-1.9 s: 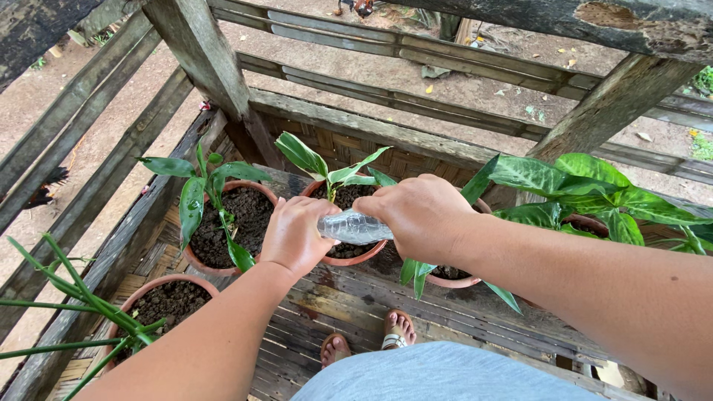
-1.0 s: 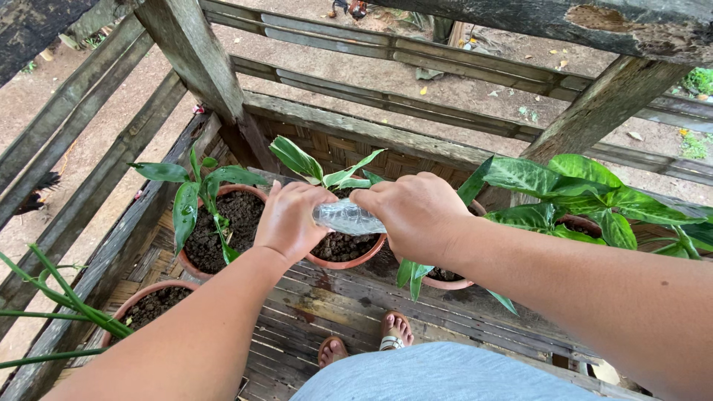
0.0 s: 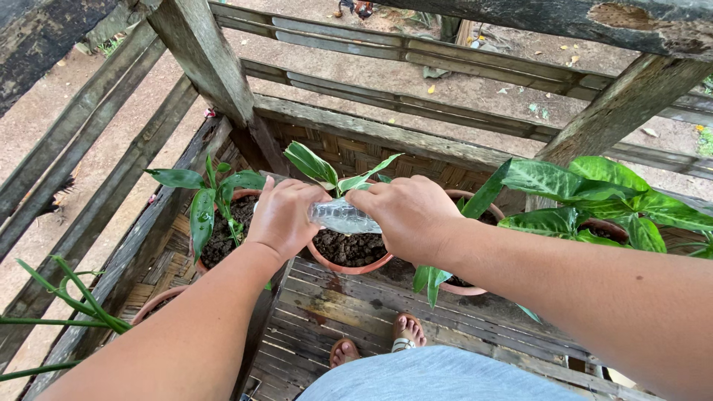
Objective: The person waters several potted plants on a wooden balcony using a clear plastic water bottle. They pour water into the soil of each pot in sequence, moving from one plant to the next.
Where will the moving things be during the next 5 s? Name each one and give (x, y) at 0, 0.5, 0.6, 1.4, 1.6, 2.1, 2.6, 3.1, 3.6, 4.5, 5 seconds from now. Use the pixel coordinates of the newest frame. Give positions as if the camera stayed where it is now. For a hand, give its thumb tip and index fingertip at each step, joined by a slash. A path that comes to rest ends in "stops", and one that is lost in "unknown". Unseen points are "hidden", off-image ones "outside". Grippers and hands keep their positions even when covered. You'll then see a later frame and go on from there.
clear plastic water bottle: (350, 216) (343, 213) (342, 214) (334, 217) (335, 219) (339, 218) (340, 222) (334, 222) (331, 226) (327, 226) (324, 226)
left hand: (319, 217)/(325, 204) (314, 217)/(321, 198) (313, 214)/(320, 199) (306, 218)/(313, 205) (306, 219)/(312, 207) (310, 223)/(315, 208) (303, 224)/(315, 208) (304, 229)/(310, 203) (304, 237)/(315, 210) (304, 231)/(309, 214) (308, 235)/(310, 214)
right hand: (391, 227)/(355, 202) (381, 224)/(346, 199) (381, 226)/(347, 199) (372, 231)/(320, 201) (384, 258)/(308, 222) (384, 243)/(319, 227) (394, 245)/(322, 208) (375, 234)/(306, 205) (365, 235)/(326, 208) (365, 251)/(318, 198) (358, 235)/(285, 221)

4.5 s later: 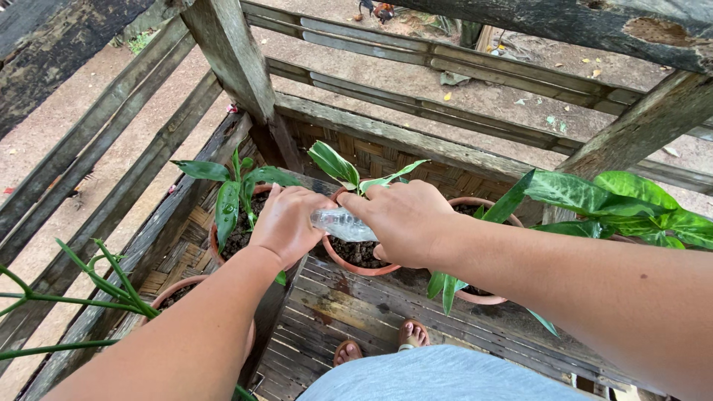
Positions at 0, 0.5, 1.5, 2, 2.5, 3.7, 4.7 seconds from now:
clear plastic water bottle: (350, 224) (347, 224) (354, 228) (355, 225) (354, 217) (362, 223) (365, 223)
left hand: (325, 228)/(331, 211) (329, 232)/(332, 211) (330, 230)/(339, 212) (327, 230)/(339, 210) (327, 219)/(340, 199) (331, 250)/(342, 169) (336, 253)/(334, 176)
right hand: (388, 252)/(343, 196) (383, 236)/(312, 216) (393, 239)/(357, 210) (397, 241)/(361, 209) (391, 231)/(362, 197) (405, 237)/(369, 194) (396, 238)/(362, 190)

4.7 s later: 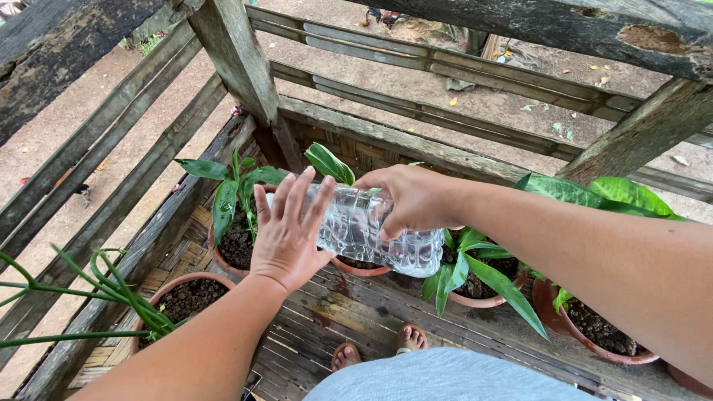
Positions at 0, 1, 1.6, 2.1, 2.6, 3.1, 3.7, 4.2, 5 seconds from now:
clear plastic water bottle: (359, 226) (357, 232) (353, 235) (344, 221) (353, 223) (353, 218) (353, 221) (352, 225) (361, 222)
left hand: (331, 255)/(329, 179) (325, 262)/(344, 182) (322, 267)/(345, 199) (329, 258)/(338, 188) (328, 231)/(331, 211) (339, 247)/(337, 182) (329, 237)/(327, 208) (327, 236)/(328, 211) (339, 235)/(344, 208)
right hand: (389, 241)/(356, 193) (381, 291)/(355, 192) (397, 262)/(354, 210) (384, 239)/(351, 205) (386, 264)/(348, 193) (393, 225)/(371, 213) (392, 231)/(354, 205) (390, 237)/(350, 206) (397, 239)/(362, 207)

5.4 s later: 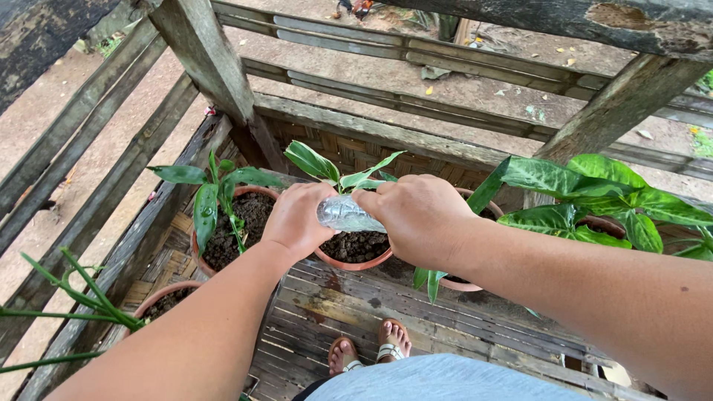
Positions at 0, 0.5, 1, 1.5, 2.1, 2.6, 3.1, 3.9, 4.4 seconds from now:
clear plastic water bottle: (355, 215) (362, 213) (363, 215) (352, 217) (347, 222) (338, 231) (330, 229) (329, 215) (336, 209)
left hand: (333, 230)/(334, 202) (343, 232)/(346, 195) (344, 234)/(345, 201) (336, 240)/(330, 209) (331, 246)/(319, 210) (325, 254)/(315, 222) (317, 250)/(309, 218) (314, 236)/(308, 207) (320, 232)/(316, 201)
right hand: (395, 226)/(357, 195) (412, 230)/(369, 197) (414, 232)/(366, 200) (400, 219)/(350, 205) (392, 224)/(341, 213) (379, 232)/(333, 223) (368, 229)/(324, 219) (379, 219)/(334, 207) (387, 211)/(340, 203)

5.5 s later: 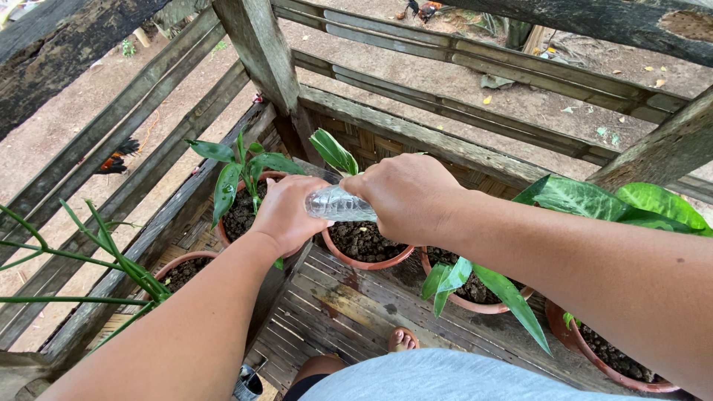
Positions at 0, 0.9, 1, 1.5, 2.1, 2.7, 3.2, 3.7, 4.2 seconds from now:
clear plastic water bottle: (345, 204) (355, 202) (356, 204) (365, 215) (371, 224) (367, 228) (371, 221) (371, 208) (371, 205)
left hand: (328, 223)/(329, 193) (339, 222)/(339, 190) (340, 224)/(343, 190) (347, 234)/(348, 205) (355, 244)/(352, 211) (352, 248)/(349, 215) (355, 241)/(353, 207) (352, 224)/(357, 196) (353, 223)/(358, 192)
right hand: (390, 214)/(351, 199) (401, 211)/(356, 194) (400, 213)/(358, 195) (409, 223)/(368, 206) (414, 234)/(368, 218) (408, 234)/(363, 224) (413, 229)/(370, 217) (417, 219)/(369, 194) (417, 219)/(373, 195)

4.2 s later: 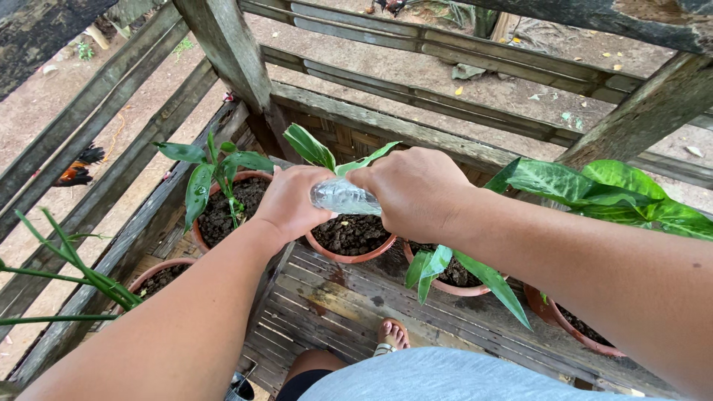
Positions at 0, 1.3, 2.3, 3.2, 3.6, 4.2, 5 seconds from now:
clear plastic water bottle: (350, 197) (358, 216) (353, 223) (348, 222) (350, 219) (352, 221) (365, 225)
left hand: (333, 217)/(336, 186) (340, 235)/(342, 203) (329, 230)/(340, 204) (325, 231)/(329, 211) (325, 227)/(330, 203) (332, 231)/(334, 208) (348, 236)/(346, 212)
right hand: (396, 208)/(351, 187) (403, 228)/(358, 203) (399, 249)/(337, 222) (391, 244)/(338, 220) (398, 227)/(344, 202) (397, 227)/(338, 205) (415, 236)/(351, 210)

